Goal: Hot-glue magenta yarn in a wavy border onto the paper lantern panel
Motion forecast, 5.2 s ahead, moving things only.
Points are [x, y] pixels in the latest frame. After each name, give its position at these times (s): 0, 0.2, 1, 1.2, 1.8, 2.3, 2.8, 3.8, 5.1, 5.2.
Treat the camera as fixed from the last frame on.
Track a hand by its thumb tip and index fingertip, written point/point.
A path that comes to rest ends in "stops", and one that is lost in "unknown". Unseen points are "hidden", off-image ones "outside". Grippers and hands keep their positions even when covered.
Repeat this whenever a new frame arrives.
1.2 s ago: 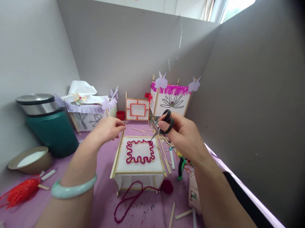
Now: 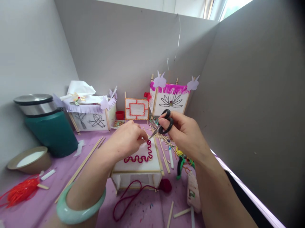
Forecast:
black-handled scissors: [161, 125] [162, 124] [167, 123] [169, 123] [167, 124] [166, 123] [168, 121] [170, 122] [166, 124] [166, 123]
right hand: [160, 120]/[161, 124] [160, 120]/[161, 124] [168, 113]/[171, 124] [170, 112]/[173, 124] [168, 113]/[171, 124] [167, 114]/[169, 124] [173, 110]/[172, 121] [173, 112]/[172, 121] [168, 113]/[170, 124] [167, 113]/[169, 124]

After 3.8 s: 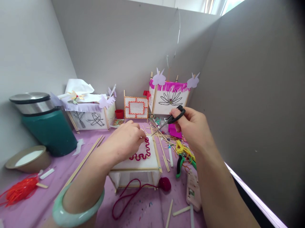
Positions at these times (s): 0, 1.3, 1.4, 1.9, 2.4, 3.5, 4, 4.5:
left hand: [144, 137]/[145, 141] [143, 137]/[145, 143] [143, 137]/[145, 144] [140, 134]/[142, 139] [132, 126]/[130, 129] [134, 127]/[131, 132] [132, 128]/[130, 133] [138, 138]/[147, 139]
right hand: [172, 109]/[171, 119] [167, 111]/[169, 122] [166, 111]/[169, 122] [165, 112]/[168, 123] [167, 110]/[168, 121] stops

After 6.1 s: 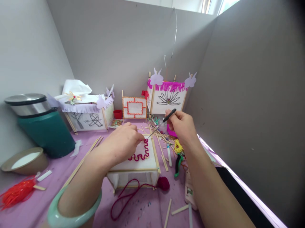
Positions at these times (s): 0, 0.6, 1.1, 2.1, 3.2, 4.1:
right hand: [166, 109]/[167, 120] [165, 109]/[167, 119] [172, 107]/[172, 118] [167, 108]/[166, 117] [164, 110]/[165, 121] [169, 107]/[170, 119]

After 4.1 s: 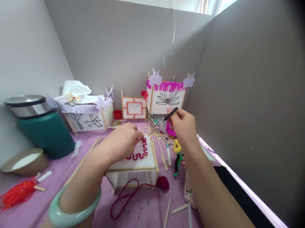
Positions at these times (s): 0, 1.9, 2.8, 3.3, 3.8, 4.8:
black-handled scissors: [165, 119] [132, 115] [115, 122] [117, 130] [115, 126] [126, 127]
pink hot glue gun: [188, 188] hidden [227, 216] outside [184, 151] [165, 143]
left hand: [139, 137]/[144, 140] [137, 106]/[139, 101] [126, 130]/[124, 133] [123, 142]/[127, 134] [125, 132]/[119, 137] [136, 129]/[123, 139]
right hand: [168, 107]/[168, 119] [148, 141]/[136, 129] [241, 225]/[224, 205] [263, 218]/[236, 203] [184, 146]/[173, 155] [165, 137]/[161, 154]

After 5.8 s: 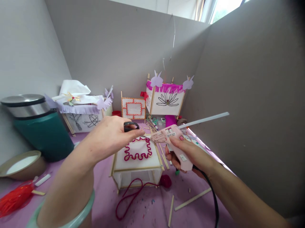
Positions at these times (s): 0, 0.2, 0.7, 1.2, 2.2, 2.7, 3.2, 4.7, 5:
black-handled scissors: [134, 129] [135, 129] [136, 129] [137, 129] [134, 130] [133, 130] [133, 130] [121, 118] [118, 114]
pink hot glue gun: [172, 141] [172, 141] [172, 141] [174, 141] [173, 141] [173, 142] [177, 139] hidden [196, 176]

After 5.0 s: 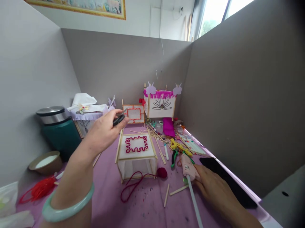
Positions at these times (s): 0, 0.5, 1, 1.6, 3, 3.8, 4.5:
black-handled scissors: [121, 117] [103, 174] [100, 199] stops
pink hot glue gun: [188, 167] [188, 172] [194, 180] stops
left hand: [129, 118]/[123, 112] [114, 176]/[104, 162] outside outside outside outside outside
right hand: [196, 177]/[191, 170] [195, 182]/[194, 170] outside/[155, 227] [163, 215]/[168, 185] [166, 213]/[174, 185] outside outside

